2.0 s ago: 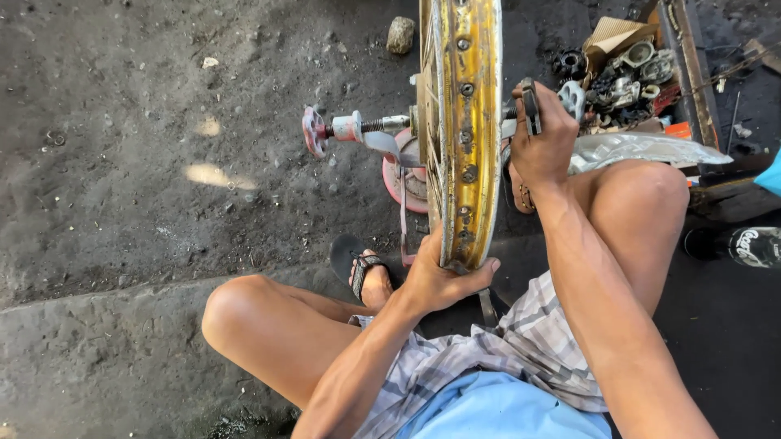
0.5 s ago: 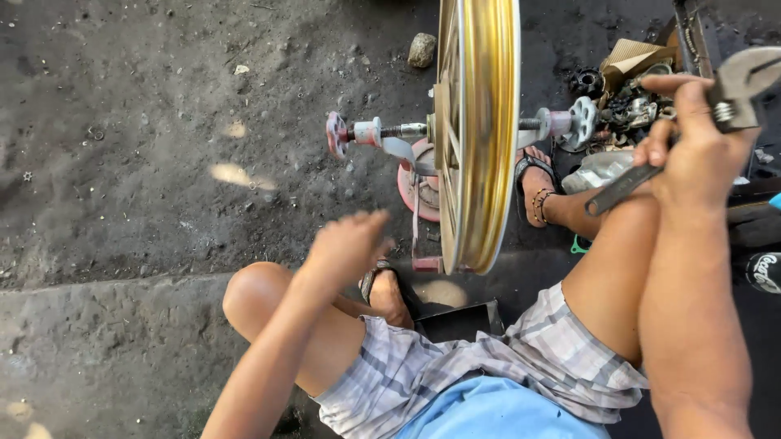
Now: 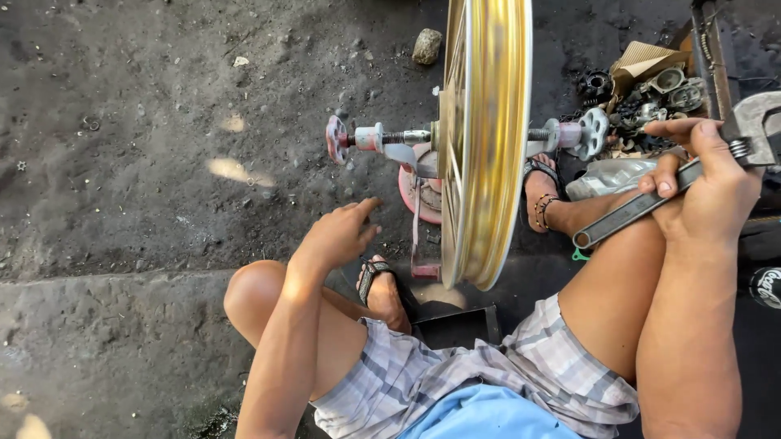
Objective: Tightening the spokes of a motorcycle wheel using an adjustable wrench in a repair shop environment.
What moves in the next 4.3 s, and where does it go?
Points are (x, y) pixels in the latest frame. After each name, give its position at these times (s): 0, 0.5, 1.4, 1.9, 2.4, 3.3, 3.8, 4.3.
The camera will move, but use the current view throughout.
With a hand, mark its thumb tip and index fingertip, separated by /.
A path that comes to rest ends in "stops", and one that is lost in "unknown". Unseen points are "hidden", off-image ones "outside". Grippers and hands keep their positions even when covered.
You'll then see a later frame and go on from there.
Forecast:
gold spoked motorcycle wheel: (486, 137) (486, 137) (486, 137) (486, 137) (497, 154) (486, 153) stops
adjustable wrench: (686, 177) (672, 170) (680, 174) (680, 174) (688, 175) (677, 178) (664, 192) (598, 240)
left hand: (376, 227)/(379, 201) (384, 237)/(384, 208) (387, 238)/(386, 209) (396, 230)/(403, 206) (491, 123)/(465, 148) (413, 279)/(403, 281) (422, 274)/(405, 269) (433, 272)/(413, 245)
right hand: (702, 123)/(662, 134) (675, 120)/(654, 139) (698, 123)/(654, 142) (694, 123)/(658, 140) (703, 124)/(660, 140) (693, 127)/(653, 143) (659, 144)/(635, 170) (591, 197)/(566, 208)

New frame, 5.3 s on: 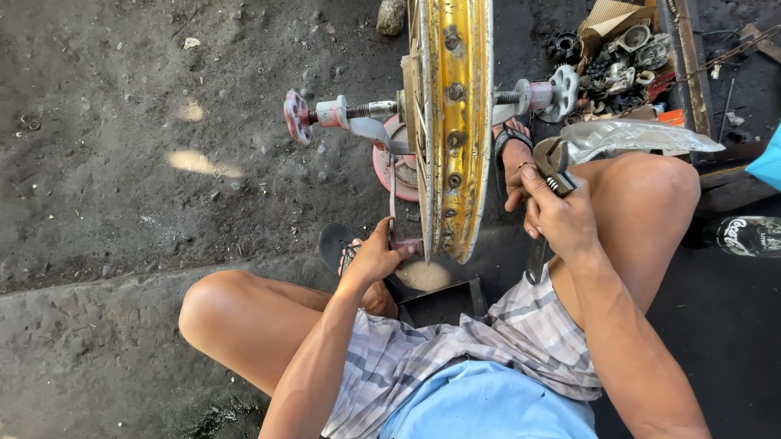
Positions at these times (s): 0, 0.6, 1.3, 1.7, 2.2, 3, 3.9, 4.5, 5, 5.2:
adjustable wrench: (547, 207) (498, 222) (495, 237) (497, 238) (487, 216) (488, 223) (487, 215) (488, 218) (493, 221) (512, 215)
left hand: (410, 246)/(392, 220) (411, 241)/(395, 216) (408, 239)/(394, 216) (409, 239)/(394, 216) (407, 242)/(396, 218) (403, 244)/(393, 219) (411, 246)/(400, 223) (409, 241)/(401, 223) (395, 196)/(394, 177) (428, 190)/(436, 193)
right hand: (525, 167)/(511, 189) (490, 192)/(483, 202) (483, 187)/(483, 198) (482, 194)/(482, 204) (476, 184)/(475, 202) (476, 194)/(484, 200) (479, 189)/(476, 200) (476, 191)/(473, 208) (485, 181)/(481, 202) (508, 170)/(502, 192)

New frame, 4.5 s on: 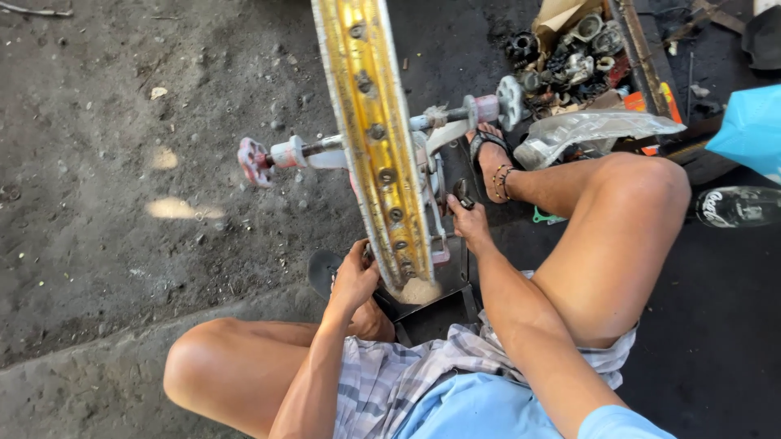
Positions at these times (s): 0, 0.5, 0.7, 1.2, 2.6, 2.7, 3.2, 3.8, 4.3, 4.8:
gold spoked motorcycle wheel: (378, 137) (378, 137) (386, 156) (403, 149) (403, 149) (403, 149) (405, 147) (404, 149) (404, 149) (410, 142)
adjustable wrench: (465, 222) (469, 224) (483, 218) (479, 248) stops
left hand: (381, 261)/(374, 243) (343, 229)/(344, 208) (360, 226)/(381, 222) (381, 289)/(381, 259) (383, 283)/(376, 249) (399, 291)/(396, 267) (391, 284)/(396, 272) (399, 292)/(400, 285) (385, 289)/(383, 253) (390, 283)/(380, 242)
right hand: (449, 197)/(449, 214) (455, 187)/(455, 207) (471, 175)/(469, 197) (457, 230)/(462, 241) (452, 219)/(460, 239) (453, 220)/(459, 237) (450, 219)/(464, 233) (448, 219)/(456, 238) stops

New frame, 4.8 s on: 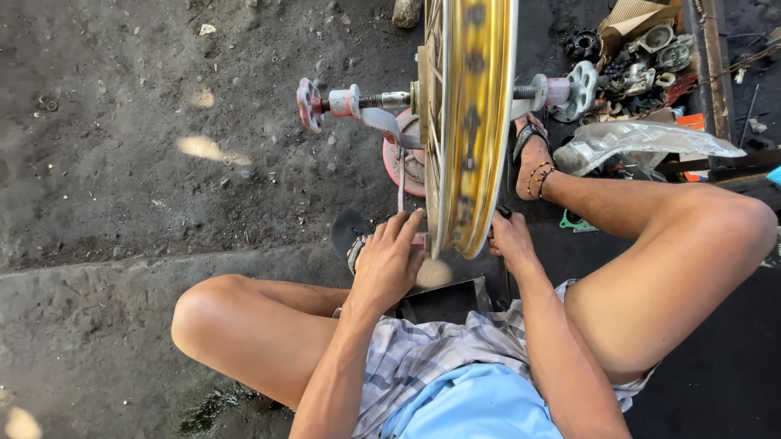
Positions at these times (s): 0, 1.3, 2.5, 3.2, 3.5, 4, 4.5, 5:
left hand: (420, 253)/(419, 210) (416, 264)/(428, 226) (444, 259)/(438, 251) (429, 268)/(432, 233) (437, 263)/(433, 249) stops

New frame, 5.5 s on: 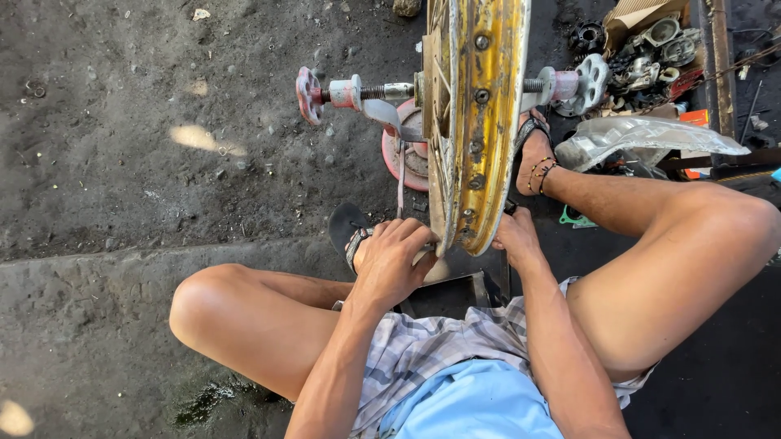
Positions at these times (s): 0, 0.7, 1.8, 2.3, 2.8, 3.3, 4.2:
gold spoked motorcycle wheel: (477, 115) (481, 114) (478, 117) (412, 120) (416, 112) (470, 116) (476, 103)
adjustable wrench: (509, 234) (508, 241) (509, 234) (512, 228) (512, 231) (559, 228) (663, 150)
left hand: (433, 257)/(431, 246) (430, 251)/(428, 242) (429, 246)/(429, 237) (428, 246)/(423, 247) (452, 262)/(447, 255) (485, 111)/(464, 121) (439, 272)/(429, 262)
right hand: (487, 209)/(488, 223) (488, 213)/(488, 223) (485, 211)/(486, 223) (492, 203)/(492, 221) (493, 198)/(491, 218) (541, 199)/(546, 210) (689, 108)/(656, 115)

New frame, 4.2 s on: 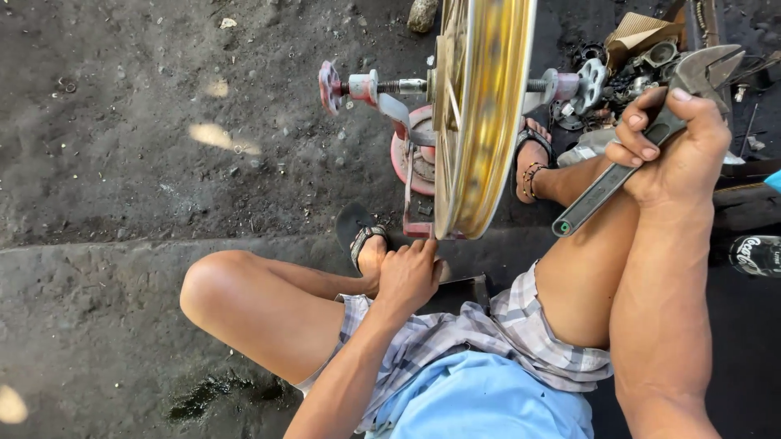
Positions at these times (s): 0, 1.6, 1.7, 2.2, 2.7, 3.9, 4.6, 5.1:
gold spoked motorcycle wheel: (482, 107) (472, 107) (474, 101) (447, 97) (502, 115) stops
adjustable wrench: (653, 137) (628, 152) (608, 148) (580, 50) (588, 43) (586, 46) (586, 50) (586, 52)
right hand: (675, 97)/(646, 104) (610, 141)/(601, 148) (573, 155)/(574, 164) (551, 39)/(545, 51) outside/(580, 34) outside/(577, 37) (590, 13)/(576, 35) (587, 15)/(573, 37)

